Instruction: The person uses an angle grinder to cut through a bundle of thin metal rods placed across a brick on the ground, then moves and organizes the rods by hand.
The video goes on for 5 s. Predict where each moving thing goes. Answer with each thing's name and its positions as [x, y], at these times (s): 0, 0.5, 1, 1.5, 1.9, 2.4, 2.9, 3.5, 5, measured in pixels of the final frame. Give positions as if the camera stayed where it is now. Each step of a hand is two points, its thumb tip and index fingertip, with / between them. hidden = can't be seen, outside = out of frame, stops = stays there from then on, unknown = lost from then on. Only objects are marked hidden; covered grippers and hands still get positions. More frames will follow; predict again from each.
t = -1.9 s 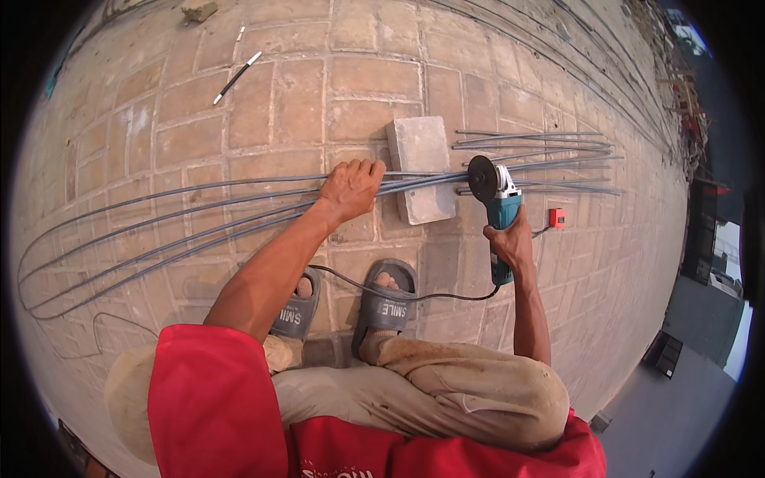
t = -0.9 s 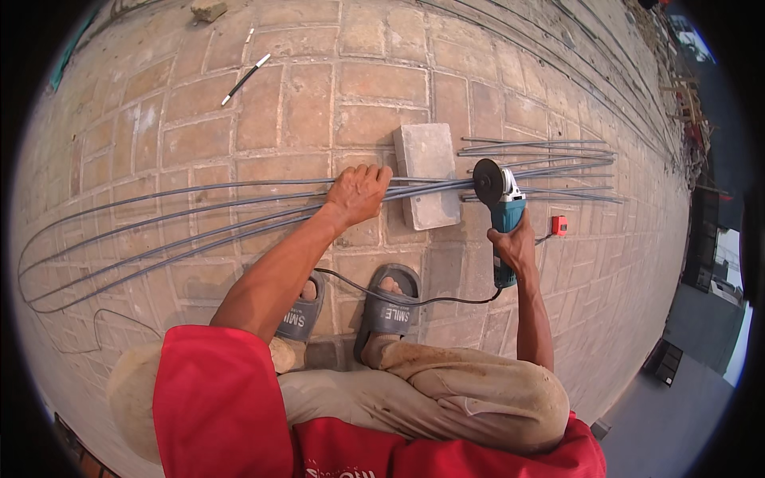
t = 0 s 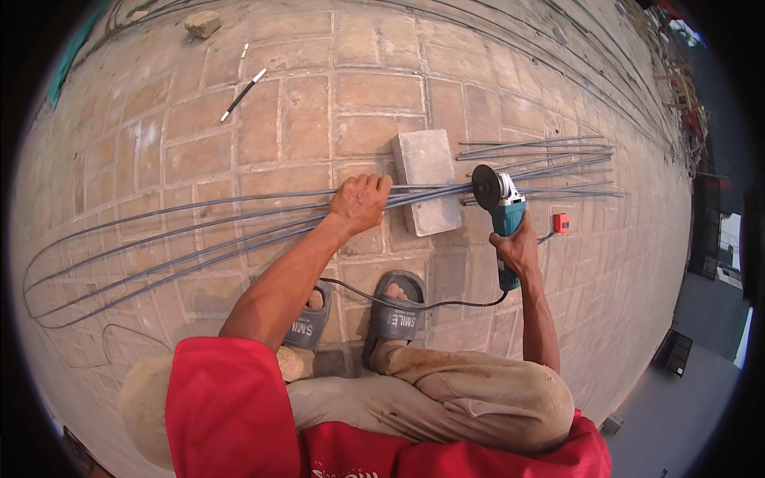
teal angle grinder: [506, 220] [505, 220] [501, 226] [491, 236] [489, 232] stops
right hand: [497, 235]/[516, 217] [497, 236]/[518, 216] [492, 243]/[512, 224] [481, 251]/[504, 234] [478, 248]/[499, 231] stops

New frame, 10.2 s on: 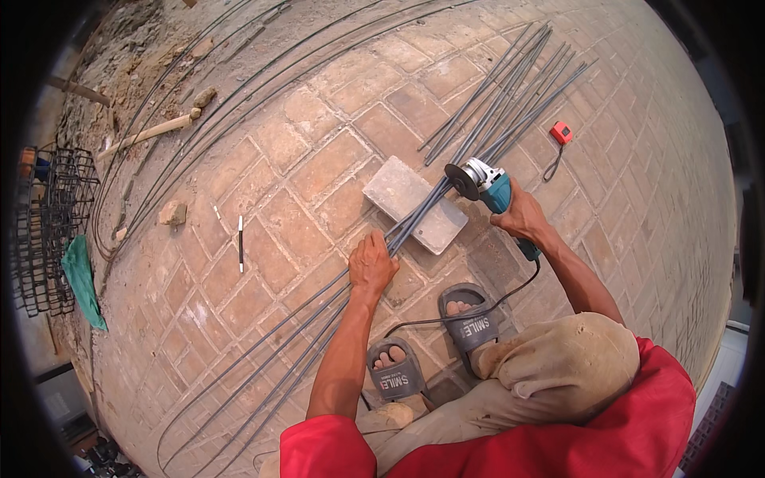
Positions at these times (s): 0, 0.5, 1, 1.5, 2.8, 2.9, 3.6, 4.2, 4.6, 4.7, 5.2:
teal angle grinder: [495, 194] [494, 195] [496, 193] hidden [497, 195] [498, 195] [483, 194] [507, 189] [500, 192] [499, 193] [520, 196]

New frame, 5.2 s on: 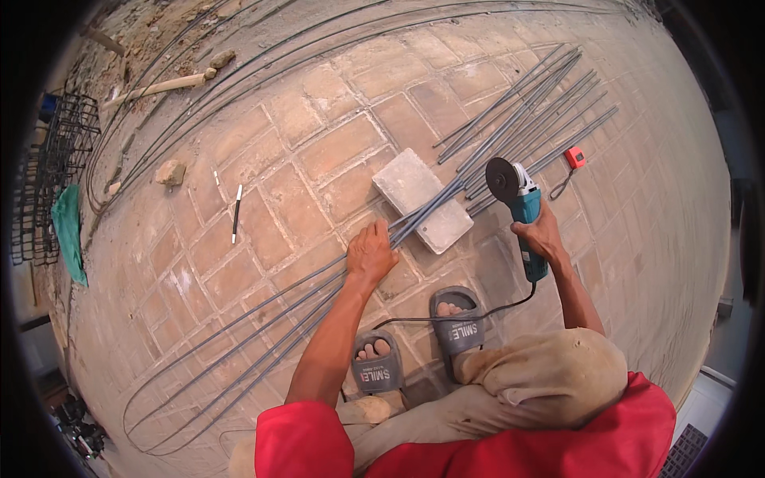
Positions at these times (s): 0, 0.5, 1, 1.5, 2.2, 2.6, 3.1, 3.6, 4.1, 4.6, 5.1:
teal angle grinder: [525, 209] [552, 245] [565, 277] [568, 300] [564, 297] [557, 294] [566, 286] [558, 291] [555, 295] stops
bundle of long bent metal rods: [336, 278] [319, 275] [348, 245] [293, 320] [293, 320] [293, 320] [293, 320] [293, 320] [297, 315] [317, 296] [320, 294]
left hand: [392, 251]/[382, 232] [385, 250]/[374, 226] [392, 258]/[374, 202] [519, 338]/[507, 315] [543, 335]/[535, 335] [543, 326]/[536, 323] [529, 303]/[516, 291] [333, 254]/[318, 229] [305, 331]/[293, 318] [310, 330]/[301, 314] [312, 319]/[300, 304]
right hand: [515, 226]/[526, 200] [543, 248]/[539, 242] [558, 273]/[548, 269] [563, 289]/[550, 285] [571, 284]/[560, 279] [566, 277]/[554, 274] [565, 270]/[553, 265] [566, 283]/[553, 273] [563, 286]/[549, 277] [560, 288]/[545, 280] [550, 298]/[540, 295]

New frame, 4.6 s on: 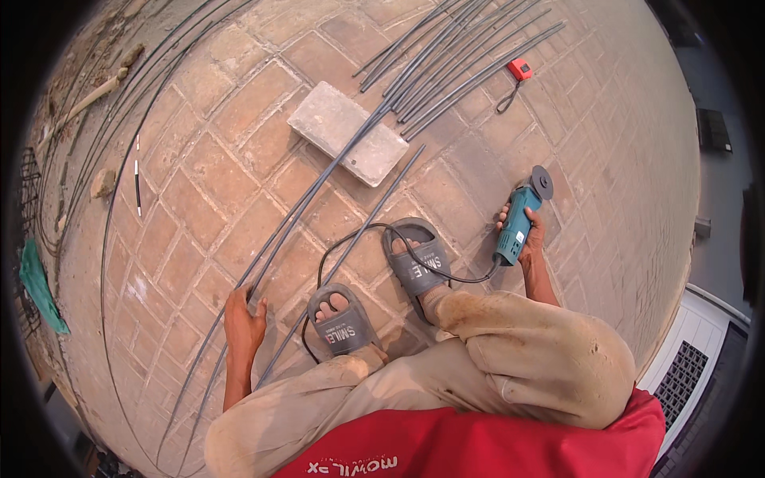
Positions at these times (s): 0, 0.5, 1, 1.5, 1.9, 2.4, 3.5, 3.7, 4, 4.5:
bundle of long bent metal rods: [265, 261] [268, 258] [268, 251] [258, 254] [270, 254] [239, 289] [261, 316] [279, 304] [282, 311] [292, 315]
left hand: [265, 299]/[252, 285] [265, 287]/[251, 274] [265, 278]/[254, 268] [248, 264]/[241, 260] [264, 260]/[261, 258] [266, 249]/[260, 250] [262, 296]/[247, 282] [293, 322]/[272, 303] [294, 333]/[278, 319] [292, 337]/[282, 317]
right hand: [532, 208]/[514, 202] [522, 221]/[511, 218] [499, 237]/[510, 234] [497, 242]/[512, 240] [475, 223]/[484, 198] [309, 221]/[289, 219] [328, 237]/[318, 234] [330, 245]/[324, 239] [342, 262]/[326, 255] [355, 264]/[333, 254]

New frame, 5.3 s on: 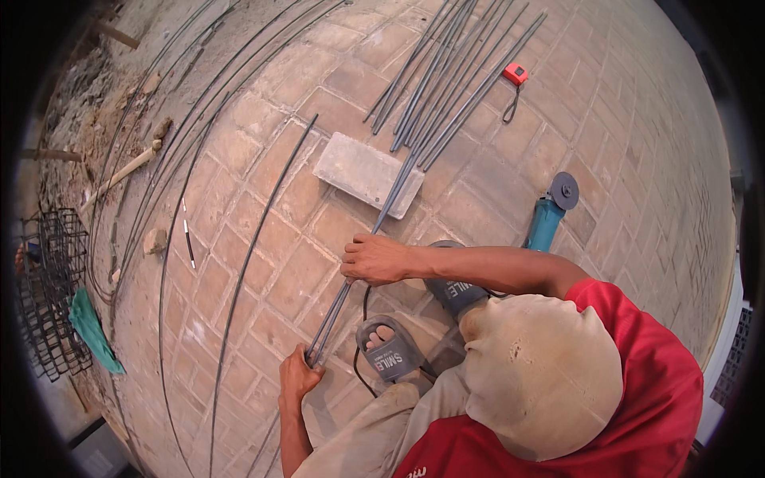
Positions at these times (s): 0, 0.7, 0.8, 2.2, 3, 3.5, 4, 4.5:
bundle of long bent metal rods: [320, 342] [315, 335] [315, 332] [322, 330] [313, 309] [352, 248] [387, 239] [369, 241]
left hand: [320, 368]/[308, 356] [317, 355]/[308, 349] [317, 355]/[307, 350] [317, 352]/[311, 358] [301, 384]/[284, 381] [361, 250]/[346, 271] [347, 313]/[350, 336] [355, 274]/[352, 294]
right hand: [356, 278]/[355, 270] [353, 260]/[351, 255] [352, 261]/[350, 256] [351, 288]/[361, 271] [394, 163]/[404, 134] [439, 90]/[438, 68] [433, 164]/[439, 138] [437, 125]/[442, 105]

